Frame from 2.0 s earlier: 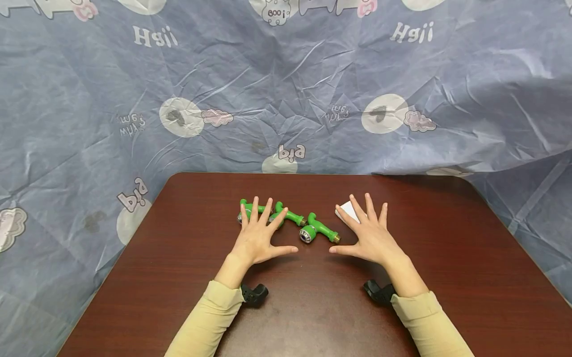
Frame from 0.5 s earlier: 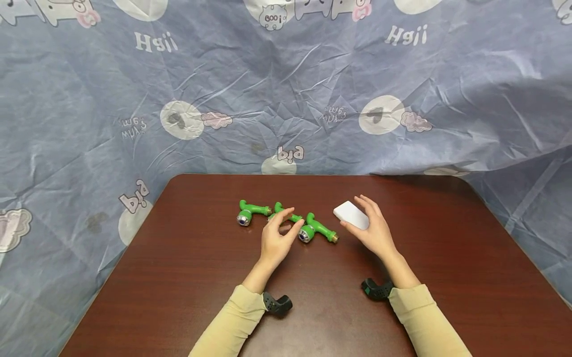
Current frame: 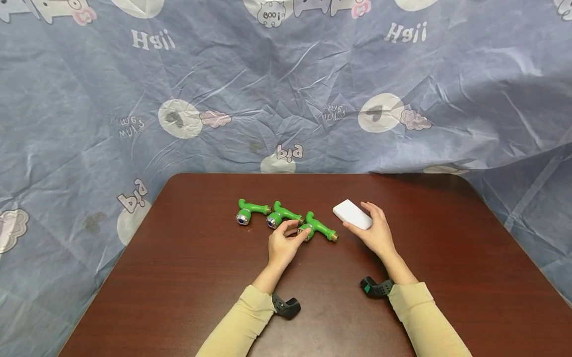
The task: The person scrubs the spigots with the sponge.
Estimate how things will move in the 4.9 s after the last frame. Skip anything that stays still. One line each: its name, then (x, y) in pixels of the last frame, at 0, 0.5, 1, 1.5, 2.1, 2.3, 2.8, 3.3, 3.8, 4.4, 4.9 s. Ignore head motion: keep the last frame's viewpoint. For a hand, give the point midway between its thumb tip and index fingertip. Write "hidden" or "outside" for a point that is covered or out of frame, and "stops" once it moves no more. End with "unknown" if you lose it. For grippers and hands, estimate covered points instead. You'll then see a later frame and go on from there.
white rectangular sponge: (352, 215) (353, 215) (352, 212) (324, 215) (320, 210) (320, 201) (320, 192) (340, 179) (314, 191) (314, 188) (329, 185)
green spigot with chrome cap: (316, 226) (316, 226) (315, 226) (308, 226) (305, 220) (304, 211) (302, 202) (308, 192) (295, 200) (297, 198) (306, 191)
left hand: (311, 226) (316, 230) (313, 228) (311, 224) (308, 216) (307, 207) (306, 197) (300, 195) stops
right hand: (361, 214) (361, 219) (362, 217) (338, 222) (333, 218) (334, 208) (335, 200) (353, 189) (329, 200) (330, 197) (345, 193)

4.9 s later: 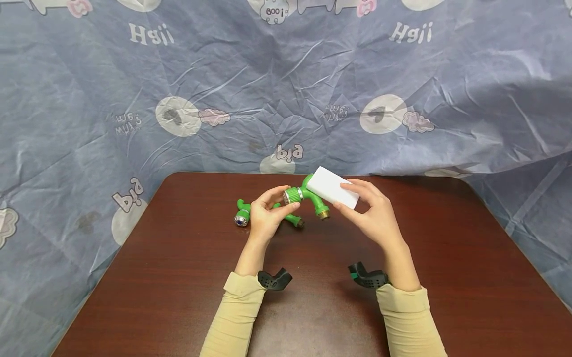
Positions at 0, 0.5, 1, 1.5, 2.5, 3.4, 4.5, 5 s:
white rectangular sponge: (333, 188) (334, 190) (332, 196) (345, 196) (323, 192) (330, 191) (319, 191) (325, 187)
green spigot with chrome cap: (307, 193) (307, 191) (306, 190) (306, 188) (296, 195) (298, 188) (302, 202) (306, 201)
right hand: (347, 196) (347, 198) (344, 205) (358, 203) (339, 199) (345, 199) (333, 201) (335, 195)

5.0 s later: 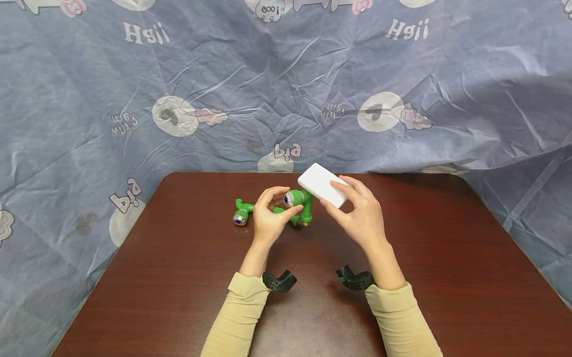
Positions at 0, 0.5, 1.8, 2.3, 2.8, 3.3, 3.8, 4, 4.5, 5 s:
white rectangular sponge: (323, 185) (323, 185) (339, 185) (333, 184) (330, 185) (328, 187) stops
right hand: (332, 194) (332, 194) (345, 190) (342, 192) (340, 193) (339, 196) stops

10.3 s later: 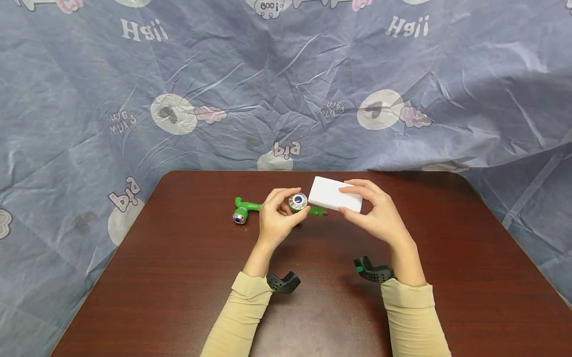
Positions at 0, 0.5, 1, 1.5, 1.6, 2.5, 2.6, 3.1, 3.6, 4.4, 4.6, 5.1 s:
white rectangular sponge: (335, 194) (332, 194) (331, 193) (328, 193) (328, 193) (328, 191) (324, 194) (326, 191) (337, 183) (336, 190) (337, 187) (324, 193)
green spigot with chrome cap: (306, 205) (305, 205) (309, 207) (313, 208) (313, 207) (313, 206) (312, 207) (314, 205) (317, 200) (313, 199) (313, 197) (305, 204)

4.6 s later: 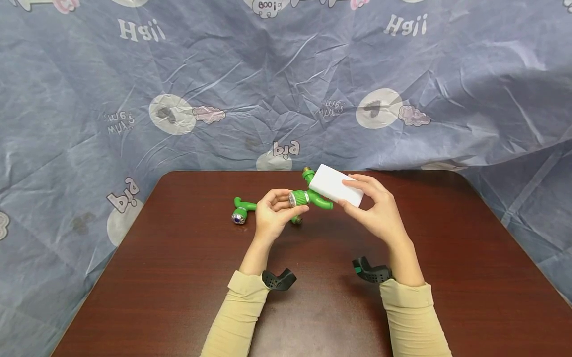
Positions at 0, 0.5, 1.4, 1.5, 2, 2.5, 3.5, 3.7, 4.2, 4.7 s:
white rectangular sponge: (336, 186) (323, 193) (345, 189) (345, 187) (344, 188) (324, 192) (329, 196) (331, 195) (332, 192) (333, 186)
green spigot with chrome cap: (312, 196) (304, 203) (310, 192) (310, 192) (308, 191) (298, 196) (301, 198) (303, 199) (307, 201) (308, 197)
right hand: (349, 194) (336, 200) (356, 196) (356, 195) (356, 196) (338, 199) (342, 203) (344, 202) (344, 199) (344, 194)

